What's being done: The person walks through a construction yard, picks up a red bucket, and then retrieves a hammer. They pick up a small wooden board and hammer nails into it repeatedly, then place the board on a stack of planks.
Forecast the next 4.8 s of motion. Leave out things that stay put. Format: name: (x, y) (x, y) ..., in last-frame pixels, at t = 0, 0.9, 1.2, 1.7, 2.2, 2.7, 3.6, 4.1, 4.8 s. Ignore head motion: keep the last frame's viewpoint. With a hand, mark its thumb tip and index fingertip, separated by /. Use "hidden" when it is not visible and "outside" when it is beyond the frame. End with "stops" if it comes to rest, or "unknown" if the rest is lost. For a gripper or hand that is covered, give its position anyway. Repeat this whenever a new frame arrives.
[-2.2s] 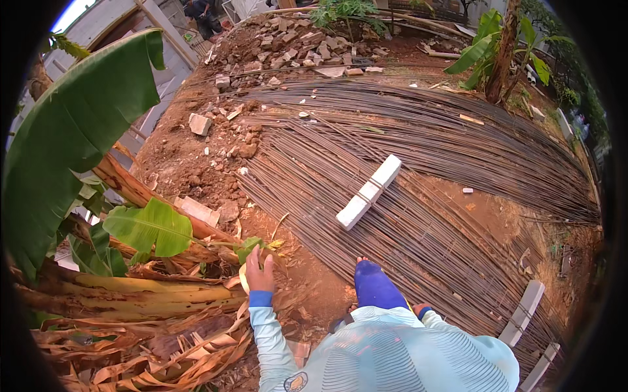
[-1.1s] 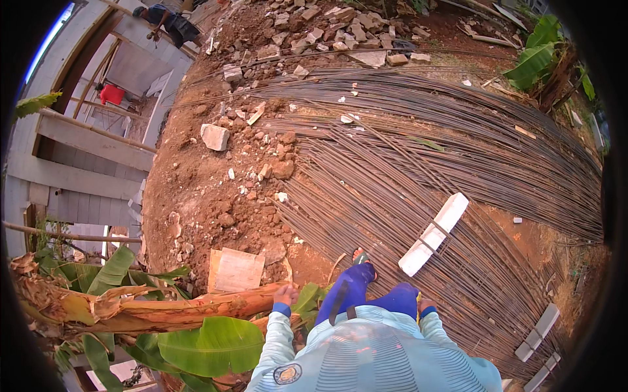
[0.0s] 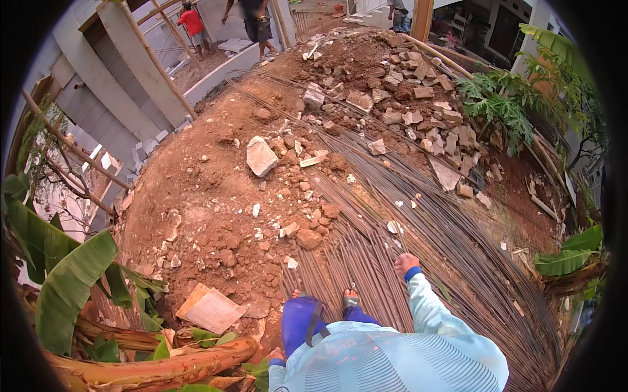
left hand: (281, 345)/(282, 346) (222, 298)/(228, 299) (226, 289)/(231, 291) (198, 221)/(201, 224) (174, 178)/(176, 180) (179, 126)/(181, 128) (182, 97)/(184, 102) (226, 46)/(228, 49) (266, 3)/(269, 5)
right hand: (400, 257)/(399, 258) (320, 243)/(321, 246) (321, 256)/(325, 257) (269, 168)/(270, 172) (261, 141)/(261, 147) (268, 135)/(272, 137) (234, 82)/(238, 86) (263, 28)/(264, 31) (278, 41)/(282, 43)

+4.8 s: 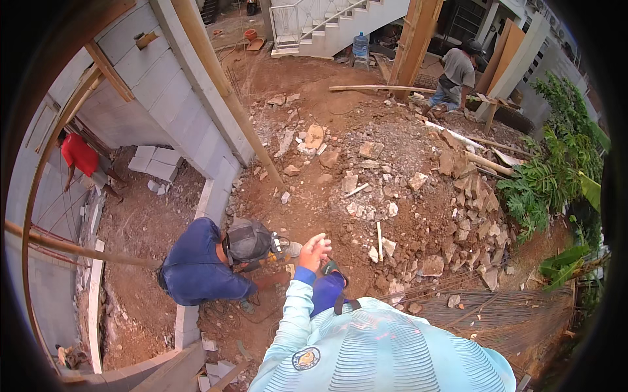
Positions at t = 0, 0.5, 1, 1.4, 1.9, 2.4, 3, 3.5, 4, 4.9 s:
left hand: (319, 240)/(321, 235) (261, 190)/(262, 188) (266, 173)/(265, 174) (274, 157)/(275, 160) (276, 134)/(279, 137) (284, 105)/(284, 109) (296, 88)/(296, 92) (292, 95)/(293, 99) (274, 71)/(274, 74) (252, 72)/(254, 73)
right hand: (395, 318)/(396, 313) (386, 253)/(386, 253) (367, 204)/(371, 205) (336, 129)/(335, 133) (344, 158)/(346, 160) (352, 124)/(352, 128) (362, 73)/(362, 74) (347, 87)/(350, 90) (331, 82)/(331, 84) (304, 61)/(304, 62)

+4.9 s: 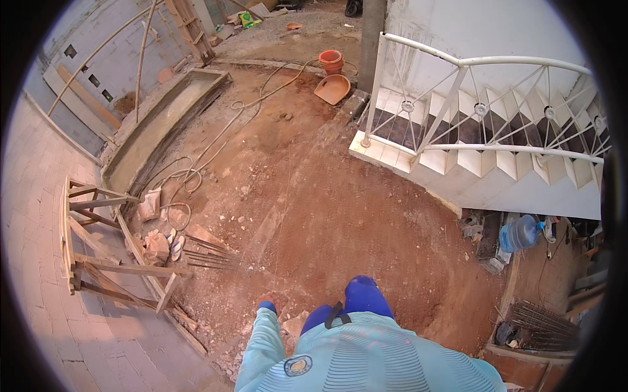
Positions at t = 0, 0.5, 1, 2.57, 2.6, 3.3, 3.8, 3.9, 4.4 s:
red plastic bucket: (331, 60) (331, 60) (331, 60) (331, 60) (331, 60) (326, 61) (325, 43) (322, 34) (312, 28)
left hand: (265, 294)/(270, 293) (263, 203)/(265, 205) (258, 150)/(259, 153) (323, 67)/(325, 65) (324, 67)/(326, 65) (331, 71)/(333, 69) (325, 34)/(323, 37) (323, 26)/(321, 28) (312, 30)/(310, 32)
right hand: (409, 325)/(406, 327) (352, 170)/(350, 173) (339, 143)/(338, 147) (272, 73)/(269, 75) (272, 71)/(270, 73) (270, 72)/(268, 75) (284, 71)/(282, 74) (294, 67)/(292, 70) (312, 47)/(315, 51)

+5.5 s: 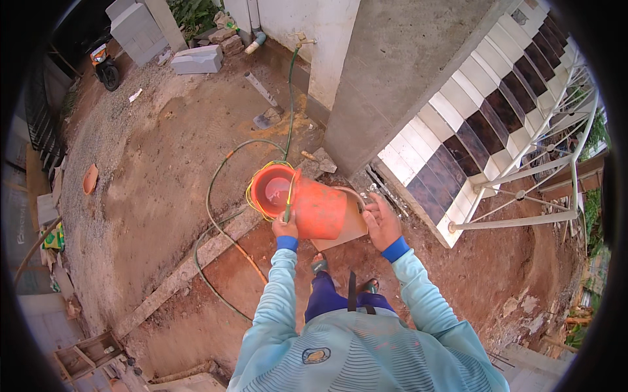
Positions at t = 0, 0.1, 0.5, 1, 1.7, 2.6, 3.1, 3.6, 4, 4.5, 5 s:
red plastic bucket: (314, 209) (304, 202) (285, 177) (346, 192) (476, 269) (520, 290) (522, 280) (531, 276) (544, 281) (553, 282) (562, 276)
left hand: (295, 212)/(294, 213) (280, 207)/(280, 208) (252, 201)/(257, 197) (318, 226)/(318, 212) (474, 271)/(471, 262) (527, 273)/(521, 274) (529, 270)/(522, 269) (538, 269)/(531, 268) (550, 270)/(544, 271) (559, 273)/(554, 273) (567, 271)/(562, 271)
right hand: (369, 218)/(375, 200) (392, 238)/(398, 224) (400, 327)/(398, 329) (377, 342)/(374, 342) (375, 367)/(372, 363) (450, 361)/(448, 359) (459, 361)/(456, 358) (490, 344)/(489, 342) (495, 343)/(492, 341) (509, 334)/(509, 333) (533, 327)/(533, 326)

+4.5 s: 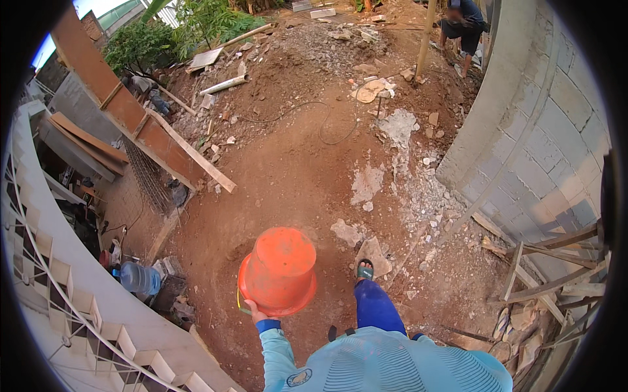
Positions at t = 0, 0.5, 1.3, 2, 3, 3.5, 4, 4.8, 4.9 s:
red plastic bucket: (280, 271) (265, 193) (254, 119) (266, 61) (274, 45) (269, 32) (258, 24) (250, 20) (245, 16)
left hand: (247, 298)/(256, 289) (240, 227)/(249, 222) (234, 135)/(244, 137) (243, 62)/(251, 71) (255, 47)/(263, 53) (255, 32)/(260, 39) (250, 18)/(252, 28) (236, 16)/(241, 24) (232, 13)/(237, 20)
right hand: (404, 327)/(402, 332) (401, 211)/(398, 214) (345, 117)/(357, 113) (344, 78)/(353, 87) (362, 46)/(363, 51) (374, 40)/(374, 44) (360, 30)/(359, 30) (322, 0)/(324, 3) outside

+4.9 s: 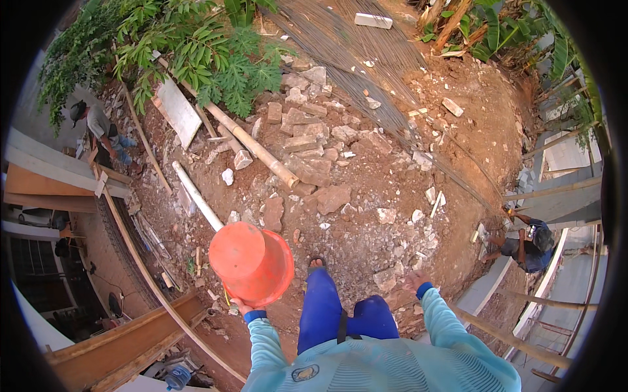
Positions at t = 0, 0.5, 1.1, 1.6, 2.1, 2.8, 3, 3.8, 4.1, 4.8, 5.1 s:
red plastic bucket: (251, 264) (242, 227) hidden hidden (235, 97) (240, 75) (244, 71) (261, 28) (253, 21) (285, 25) (294, 23)
left hand: (230, 298)/(239, 286) (221, 266)/(233, 252) unknown
right hand: (408, 274)/(407, 275) (408, 310)/(404, 314) (432, 172)/(429, 174) (406, 182)/(404, 184) (386, 122)/(384, 127) (390, 110)/(391, 113) (391, 95)/(390, 97) (352, 64)/(348, 67) (363, 82)/(361, 86) (342, 30)/(342, 32) (361, 48)/(358, 49)

